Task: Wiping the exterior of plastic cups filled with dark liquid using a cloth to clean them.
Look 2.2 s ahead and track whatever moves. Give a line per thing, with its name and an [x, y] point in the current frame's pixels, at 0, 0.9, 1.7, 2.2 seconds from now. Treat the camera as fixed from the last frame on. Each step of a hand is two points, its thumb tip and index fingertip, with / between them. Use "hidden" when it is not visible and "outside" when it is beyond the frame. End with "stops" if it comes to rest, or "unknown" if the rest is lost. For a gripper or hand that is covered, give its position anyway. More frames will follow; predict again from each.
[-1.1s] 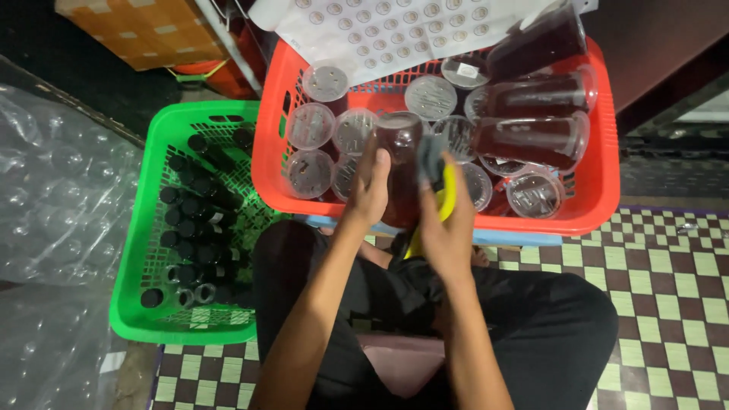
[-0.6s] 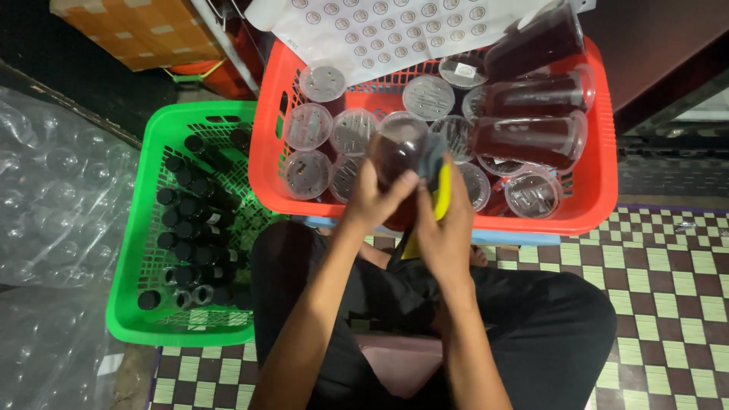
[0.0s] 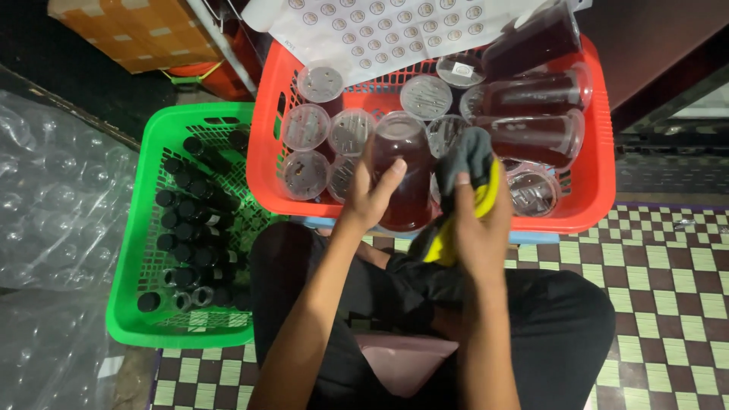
clear plastic cup of dark liquid: [402, 171] [370, 151] [362, 141] [382, 155]
yellow and gray cloth: [469, 182] [414, 184] [387, 190] [438, 177]
left hand: [405, 162]/[401, 132] [354, 139]/[352, 119] [356, 138]/[334, 118] [376, 153]/[352, 117]
right hand: [460, 176]/[478, 145] [403, 194]/[416, 152] [374, 197]/[384, 184] [430, 174]/[442, 153]

